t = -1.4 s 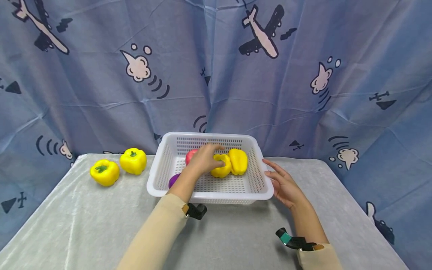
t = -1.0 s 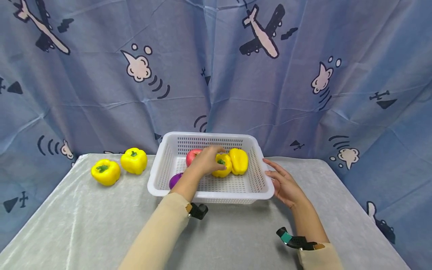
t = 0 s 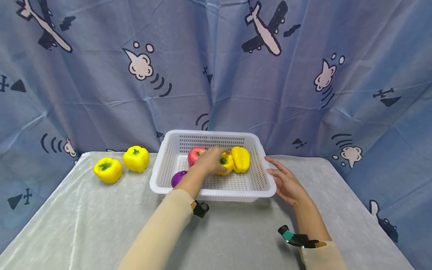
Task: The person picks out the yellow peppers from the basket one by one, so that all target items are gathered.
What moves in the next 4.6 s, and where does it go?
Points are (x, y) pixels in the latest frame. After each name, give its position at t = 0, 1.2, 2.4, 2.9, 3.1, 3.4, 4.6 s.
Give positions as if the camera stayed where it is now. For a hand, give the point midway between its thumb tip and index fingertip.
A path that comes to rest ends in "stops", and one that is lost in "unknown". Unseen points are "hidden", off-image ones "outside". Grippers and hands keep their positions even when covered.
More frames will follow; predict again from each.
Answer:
yellow bell pepper: (224, 164) (223, 164) (224, 160) (223, 160) (222, 160) (215, 161) (188, 172)
left hand: (236, 161) (235, 161) (236, 158) (235, 160) (234, 160) (227, 163) (196, 177)

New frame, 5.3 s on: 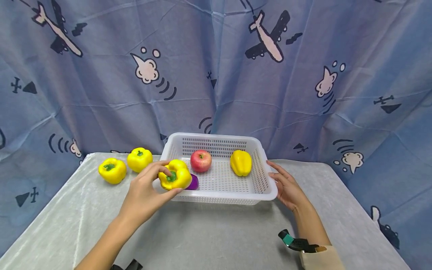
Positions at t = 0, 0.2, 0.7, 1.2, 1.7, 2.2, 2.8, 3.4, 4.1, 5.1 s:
yellow bell pepper: (175, 175) (169, 175) (157, 175) (145, 172) (134, 170) (131, 170) (131, 175) (133, 180) (135, 180) (137, 179)
left hand: (182, 183) (176, 183) (163, 182) (151, 179) (142, 176) (140, 175) (140, 178) (142, 181) (145, 179) (147, 174)

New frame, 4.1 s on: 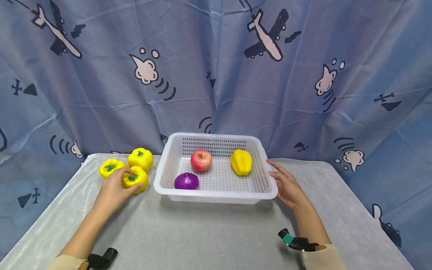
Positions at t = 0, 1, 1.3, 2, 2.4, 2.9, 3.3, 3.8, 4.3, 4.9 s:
left hand: (145, 179) (147, 174) (154, 164) (182, 152) (201, 152) (222, 156) (238, 157) (250, 159) (253, 155) (249, 156)

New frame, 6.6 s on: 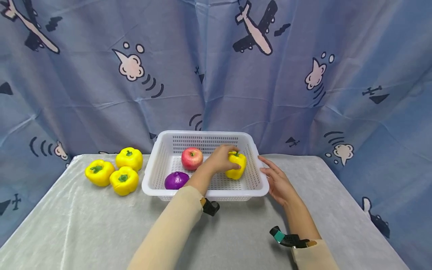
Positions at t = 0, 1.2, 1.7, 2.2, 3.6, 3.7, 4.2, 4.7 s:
yellow bell pepper: (236, 165) (234, 165) (232, 164) (235, 160) (203, 163) (196, 163) (173, 166) (152, 170)
left hand: (247, 159) (246, 159) (245, 159) (248, 155) (216, 161) (210, 162) (187, 166) (164, 169)

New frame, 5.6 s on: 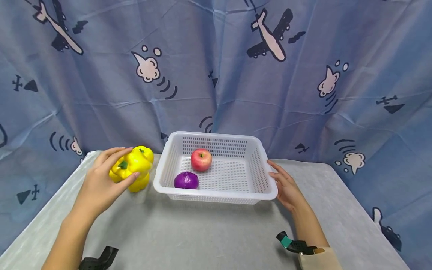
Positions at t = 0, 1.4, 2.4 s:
yellow bell pepper: (129, 167) (98, 178) (107, 186)
left hand: (143, 163) (112, 171) (118, 178)

